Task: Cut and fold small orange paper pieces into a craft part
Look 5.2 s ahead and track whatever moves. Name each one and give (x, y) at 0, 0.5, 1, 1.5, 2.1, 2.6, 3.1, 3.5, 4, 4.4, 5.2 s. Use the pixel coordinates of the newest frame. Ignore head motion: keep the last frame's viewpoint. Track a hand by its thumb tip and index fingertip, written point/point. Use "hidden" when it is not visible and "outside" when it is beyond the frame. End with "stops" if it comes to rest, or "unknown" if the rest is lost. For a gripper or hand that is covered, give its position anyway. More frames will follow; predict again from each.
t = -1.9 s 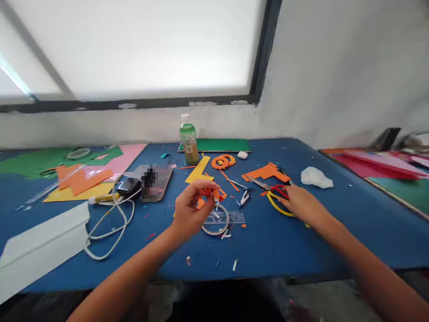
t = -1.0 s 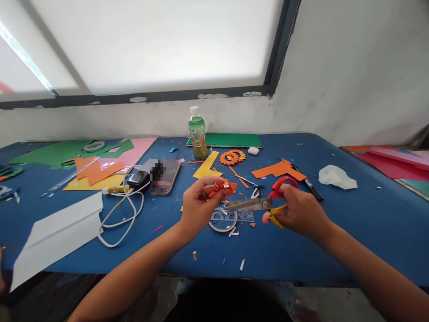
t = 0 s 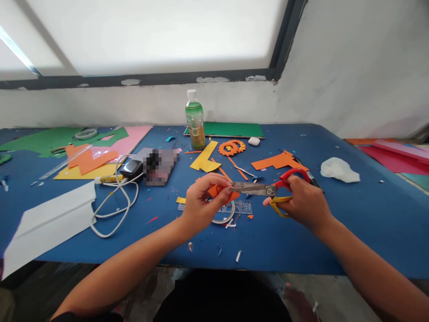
scissors with red and yellow handles: (269, 190) (271, 197) (274, 202) (277, 203) (278, 205) (279, 204) (279, 204) (279, 204) (283, 204) (284, 201) (286, 199)
small folded orange paper piece: (223, 191) (225, 201) (225, 208) (224, 213) (227, 214) (227, 215) (225, 217) (226, 221) (225, 217) stops
left hand: (230, 189)/(230, 189) (236, 201)/(234, 198) (244, 211)/(239, 208) (241, 213)/(240, 210) (247, 219)/(244, 213) (248, 221)/(244, 213) (244, 217)/(243, 212) (240, 215)/(235, 212) (239, 210)/(233, 211) (238, 208)/(232, 209) (234, 205)/(230, 206)
right hand: (265, 196)/(280, 186) (265, 198)/(280, 191) (267, 200)/(280, 195) (275, 195)/(284, 197) (280, 195)/(282, 195) (281, 193)/(285, 195) (282, 193)/(286, 196) (282, 192)/(287, 195) (288, 192)/(290, 196) (288, 190)/(296, 198) (291, 189)/(302, 200)

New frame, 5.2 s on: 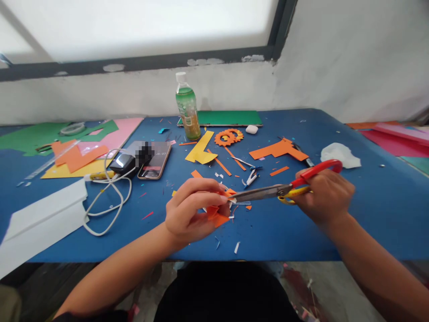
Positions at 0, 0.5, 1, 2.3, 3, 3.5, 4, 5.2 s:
scissors with red and yellow handles: (284, 190) (285, 188) (285, 190) (289, 192) (291, 192) (281, 187) (283, 180) (285, 159)
small folded orange paper piece: (218, 211) (216, 210) (218, 210) (219, 211) (220, 187) (239, 205) stops
left hand: (229, 200)/(225, 201) (227, 199)/(222, 202) (228, 199)/(226, 204) (228, 200)/(225, 201) (228, 186)/(230, 180) (242, 200)/(239, 192) (232, 183)/(229, 185) (202, 154)/(198, 154)
right hand: (289, 179)/(301, 189) (290, 179)/(300, 185) (284, 181)/(301, 189) (288, 178)/(305, 189) (283, 183)/(305, 190) (280, 182)/(301, 186) (283, 175)/(305, 182) (280, 166)/(286, 157)

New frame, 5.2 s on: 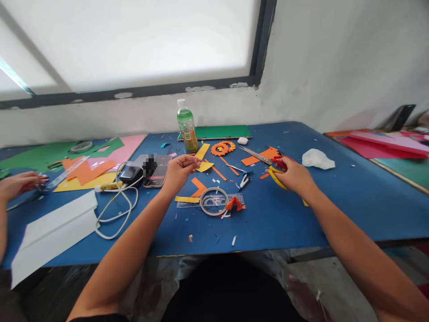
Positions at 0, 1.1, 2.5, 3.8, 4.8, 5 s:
scissors with red and yellow handles: (271, 164) (268, 164) (265, 170) (258, 174) stops
small folded orange paper piece: (235, 204) (235, 204) (235, 204) (235, 203) (226, 193) (223, 186)
left hand: (201, 162)/(198, 162) (195, 160)/(194, 164) (195, 166)/(196, 169) (235, 206)/(238, 201) (224, 185)/(224, 175) (225, 185)/(222, 178)
right hand: (268, 170)/(273, 162) (265, 170)/(271, 165) (262, 175)/(269, 170) (260, 181)/(262, 173) (224, 187)/(226, 187) (227, 182)/(230, 183)

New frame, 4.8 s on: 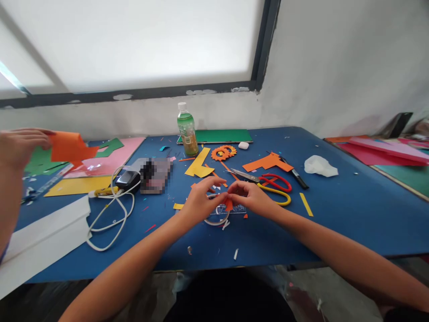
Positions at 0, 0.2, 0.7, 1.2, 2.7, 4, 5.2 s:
small folded orange paper piece: (228, 202) (225, 194) (226, 188) (225, 192) (229, 194) (218, 191) (218, 185)
left hand: (227, 194)/(226, 182) (228, 194)/(224, 186) (224, 185)/(219, 181) (223, 186)/(223, 184) (228, 192)/(228, 190) (215, 189)/(222, 187) (217, 182)/(220, 186)
right hand: (226, 196)/(228, 195) (230, 191)/(232, 191) (231, 192)/(235, 189) (225, 201)/(225, 197) (231, 192)/(229, 197) (231, 192)/(233, 195) (253, 167)/(250, 172)

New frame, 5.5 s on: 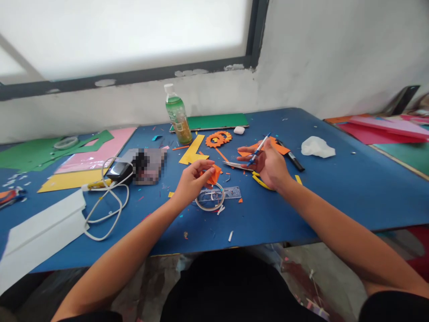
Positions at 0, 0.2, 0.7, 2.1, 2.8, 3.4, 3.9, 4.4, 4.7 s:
small folded orange paper piece: (214, 174) (214, 172) (214, 171) (225, 182) stops
blue and silver drawing compass: (258, 150) (254, 148) (247, 152) (269, 173) (257, 182) (259, 177) (258, 160) (264, 164) (265, 163)
left hand: (215, 169)/(214, 165) (218, 171)/(214, 168) (221, 177)/(217, 166) (231, 185)/(223, 180) (232, 184)/(226, 180) (230, 182)/(227, 178) (232, 185)/(230, 179) (231, 182)/(228, 178) (231, 182)/(228, 178)
right hand: (266, 134)/(254, 147) (239, 158)/(244, 147) (236, 168)/(242, 134) (237, 175)/(235, 186) (231, 183)/(235, 189) (234, 181)/(234, 188) (245, 159)/(235, 176) (246, 168)/(237, 179) (247, 164)/(237, 178)

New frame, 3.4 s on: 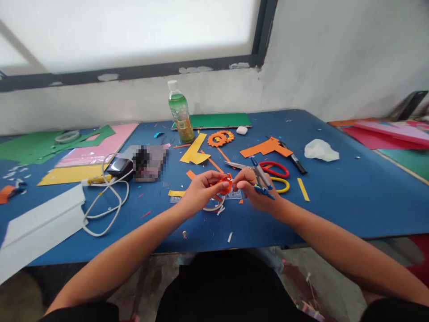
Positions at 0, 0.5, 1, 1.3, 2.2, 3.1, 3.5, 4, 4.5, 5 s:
small folded orange paper piece: (225, 184) (228, 186) (227, 185) (227, 184) (229, 193) stops
blue and silver drawing compass: (261, 180) (262, 162) (268, 167) (269, 166) (266, 168) (279, 192) (278, 196) (273, 185) (269, 183) (266, 185)
left hand: (231, 183)/(228, 179) (234, 187)/(231, 180) (232, 183)/(229, 179) (232, 183)/(230, 179) (236, 191)/(234, 188) (237, 191)/(235, 187) stops
right hand: (236, 182)/(235, 189) (248, 160)/(237, 178) (249, 170)/(239, 181) (250, 166)/(239, 180) (248, 173)/(242, 190) (247, 194)/(242, 199) (249, 201)/(240, 199) (245, 192)/(243, 199) stops

